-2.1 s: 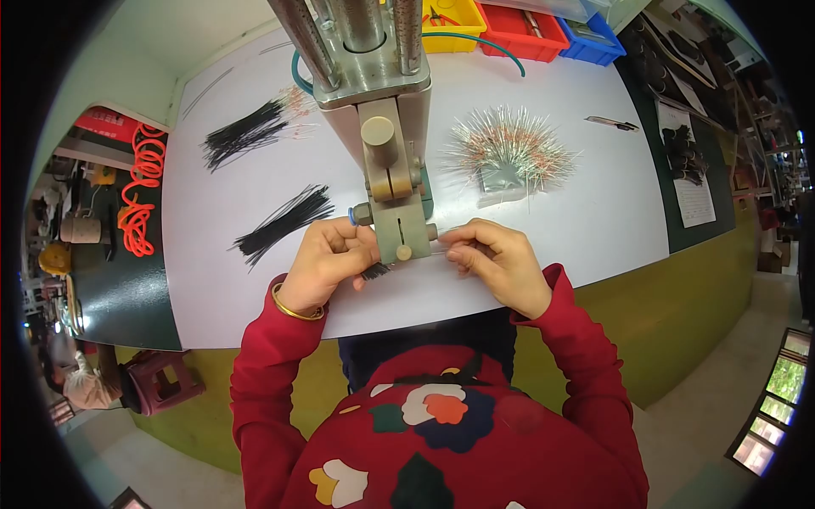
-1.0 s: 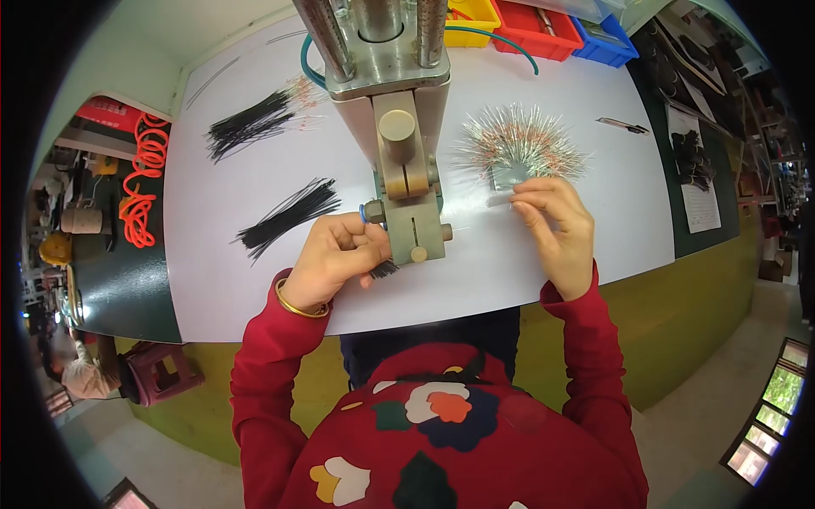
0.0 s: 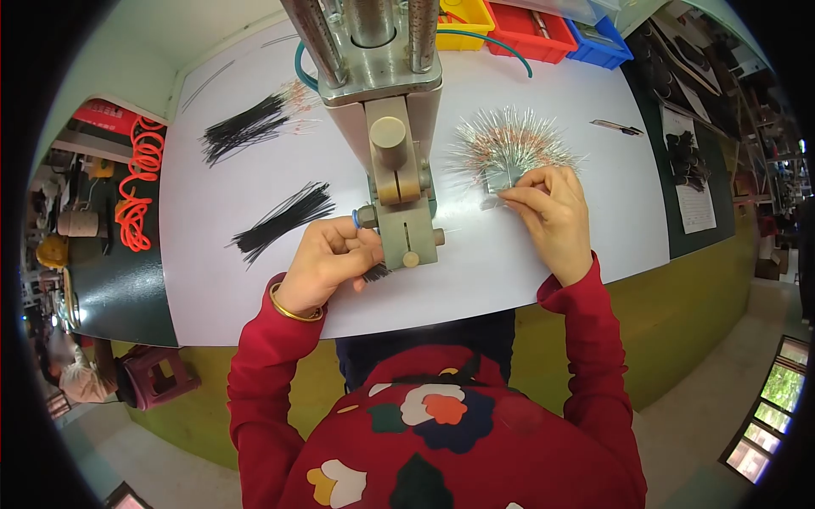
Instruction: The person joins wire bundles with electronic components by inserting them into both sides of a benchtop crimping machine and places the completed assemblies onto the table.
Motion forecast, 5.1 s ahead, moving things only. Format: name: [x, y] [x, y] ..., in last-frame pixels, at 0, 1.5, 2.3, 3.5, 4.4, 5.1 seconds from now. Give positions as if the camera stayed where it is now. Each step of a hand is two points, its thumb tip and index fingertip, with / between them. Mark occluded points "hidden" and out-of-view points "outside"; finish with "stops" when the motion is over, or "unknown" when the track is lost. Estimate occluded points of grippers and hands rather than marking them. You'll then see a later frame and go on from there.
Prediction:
right hand: [516, 201]/[513, 190] [435, 256]/[438, 252] [427, 250]/[431, 248] [427, 256]/[434, 250] [425, 251]/[427, 249] [425, 249]/[429, 247]

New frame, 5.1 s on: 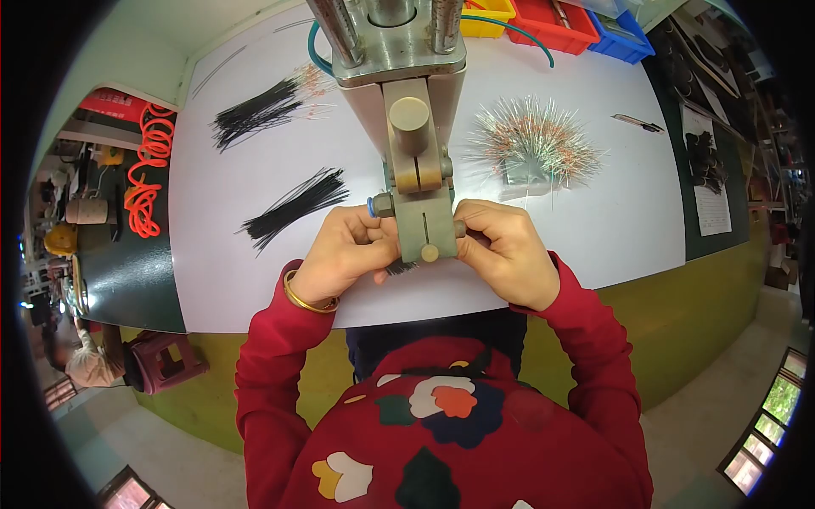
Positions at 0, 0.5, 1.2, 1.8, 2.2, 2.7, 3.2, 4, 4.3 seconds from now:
left hand: [397, 245]/[411, 247] [397, 245]/[414, 245] [393, 236]/[405, 240] [396, 244]/[411, 244] [393, 249]/[412, 245] [396, 248]/[413, 248] [398, 250]/[413, 247] [409, 259]/[425, 246] [401, 243]/[418, 233]

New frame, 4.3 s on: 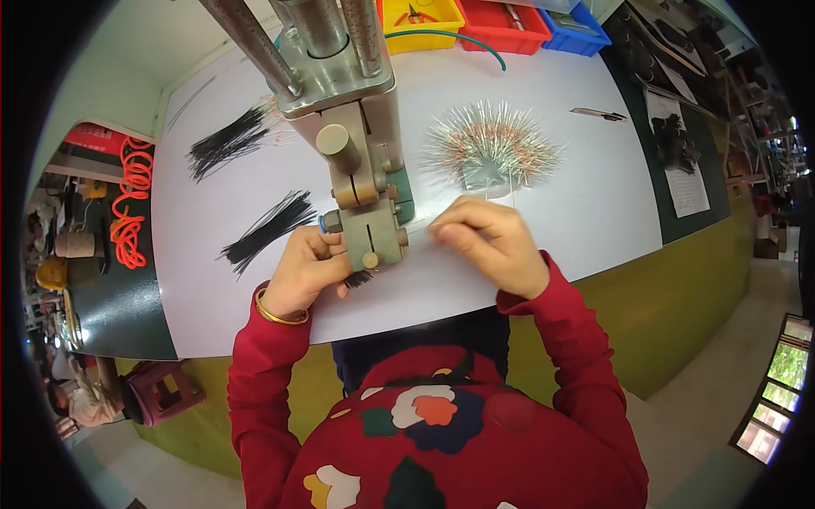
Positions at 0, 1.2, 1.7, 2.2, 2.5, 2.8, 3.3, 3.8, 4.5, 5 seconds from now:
thin silver-lead electronic component: [423, 229] [426, 248] [417, 246] [416, 245] [418, 246] [416, 245] hidden hidden hidden hidden
left hand: [362, 255]/[379, 245] [360, 255]/[364, 259] [362, 256]/[377, 252] [362, 257]/[378, 247] [361, 257]/[376, 249] [361, 258]/[379, 250] [361, 257]/[379, 245] [362, 257]/[379, 245] [368, 261]/[381, 254] [367, 261]/[382, 246]
right hand: [446, 235]/[439, 231] [444, 245]/[442, 240] [429, 252]/[429, 246] [424, 253]/[427, 247] [431, 253]/[432, 248] [426, 254]/[429, 248] [410, 256]/[413, 251] stops

